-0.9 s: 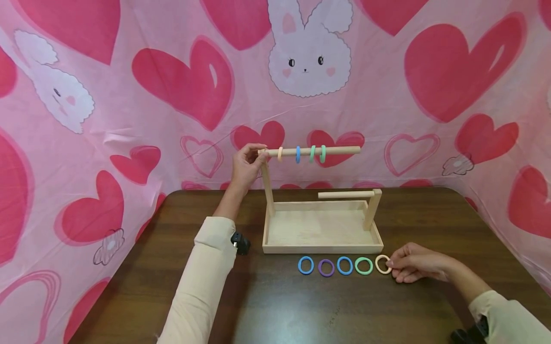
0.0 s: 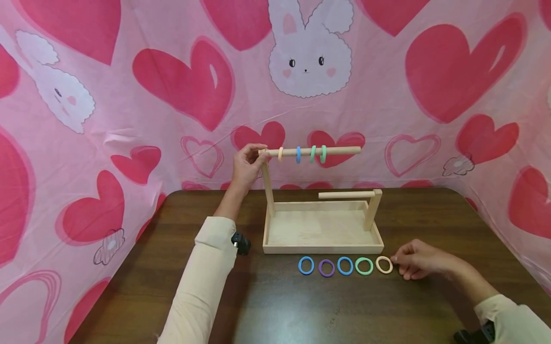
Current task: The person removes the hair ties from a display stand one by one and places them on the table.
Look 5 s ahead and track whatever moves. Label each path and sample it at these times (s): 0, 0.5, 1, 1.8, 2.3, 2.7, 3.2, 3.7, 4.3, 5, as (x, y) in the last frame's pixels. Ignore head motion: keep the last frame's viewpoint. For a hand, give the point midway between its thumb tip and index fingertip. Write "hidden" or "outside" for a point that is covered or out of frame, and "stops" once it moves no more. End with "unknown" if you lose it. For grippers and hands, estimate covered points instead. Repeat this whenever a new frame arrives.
mint green hair tie: (324, 154) (324, 154) (324, 154) (324, 154) (324, 154) (324, 154) (324, 154) (325, 152) (329, 152) (338, 152)
right hand: (396, 265) (382, 250) (359, 233) (337, 185) (330, 166) (325, 160) (322, 157) (324, 156) (329, 157) (338, 157)

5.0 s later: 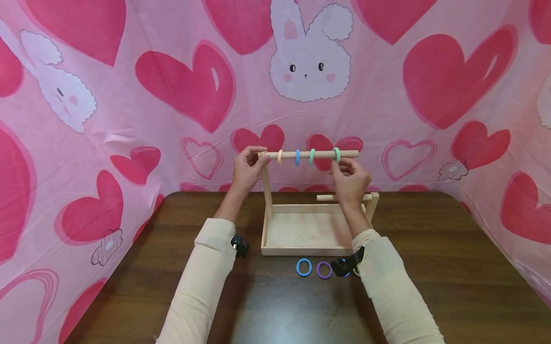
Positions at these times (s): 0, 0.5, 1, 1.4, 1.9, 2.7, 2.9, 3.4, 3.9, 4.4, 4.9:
mint green hair tie: (337, 155) (343, 155) (352, 154) (357, 154) (364, 153) (367, 161) (364, 165) (349, 175) (337, 196) (318, 227) (306, 265)
right hand: (337, 159) (343, 159) (352, 159) (357, 159) (364, 157) (369, 164) (366, 168) (352, 181) (340, 201) (323, 233) (313, 273)

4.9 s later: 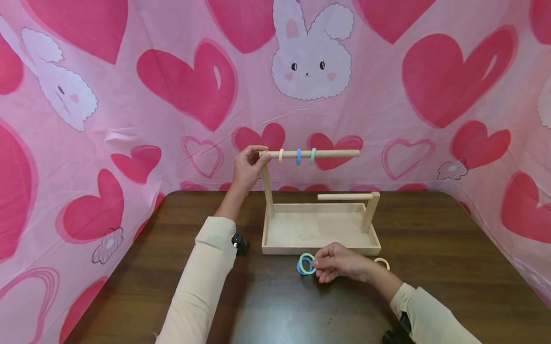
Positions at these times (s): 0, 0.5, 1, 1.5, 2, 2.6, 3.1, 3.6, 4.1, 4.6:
mint green hair tie: (307, 264) (305, 287) (304, 291) stops
right hand: (314, 271) (310, 295) (310, 300) (312, 297) (317, 292) (321, 246) (315, 210) (314, 186) (315, 173) (314, 164)

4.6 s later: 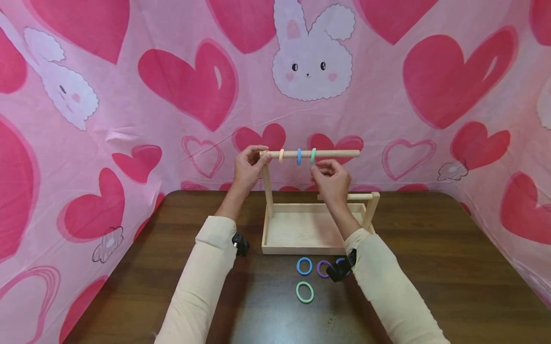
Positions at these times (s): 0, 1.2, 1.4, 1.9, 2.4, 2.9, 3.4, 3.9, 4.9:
mint green hair tie: (313, 155) (314, 155) (317, 155) (322, 155) (326, 155) (331, 155) (338, 154) (345, 154) (359, 154)
right hand: (314, 164) (312, 161) (314, 161) (320, 161) (324, 161) (329, 160) (337, 160) (344, 159) (357, 159)

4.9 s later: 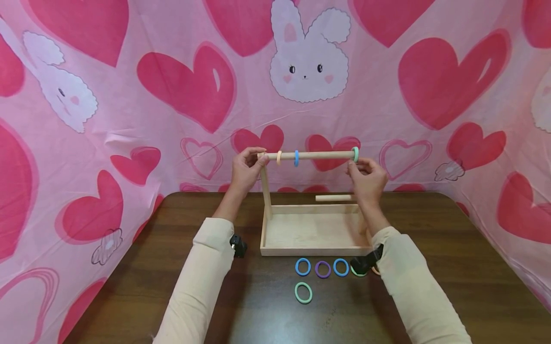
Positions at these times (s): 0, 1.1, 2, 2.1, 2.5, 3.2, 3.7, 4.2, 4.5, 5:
mint green hair tie: (356, 155) (361, 158) (363, 165) (362, 166) (358, 170) (356, 177) (353, 185) (344, 197) (339, 204) (334, 215)
right hand: (354, 160) (362, 162) (362, 169) (361, 170) (359, 175) (358, 181) (356, 190) (348, 202) (343, 209) (338, 221)

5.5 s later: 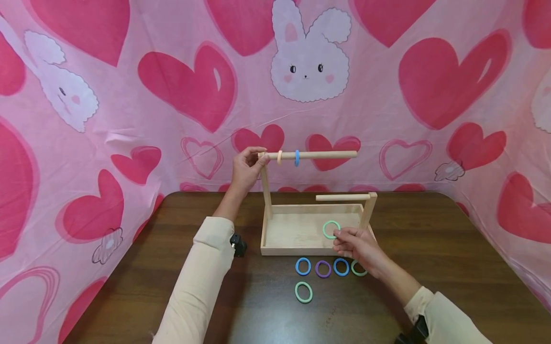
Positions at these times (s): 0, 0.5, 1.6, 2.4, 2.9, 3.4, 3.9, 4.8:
mint green hair tie: (331, 229) (324, 253) (323, 287) stops
right hand: (336, 236) (329, 259) (329, 296) (334, 296) (333, 284) (322, 246) (309, 204) (301, 170)

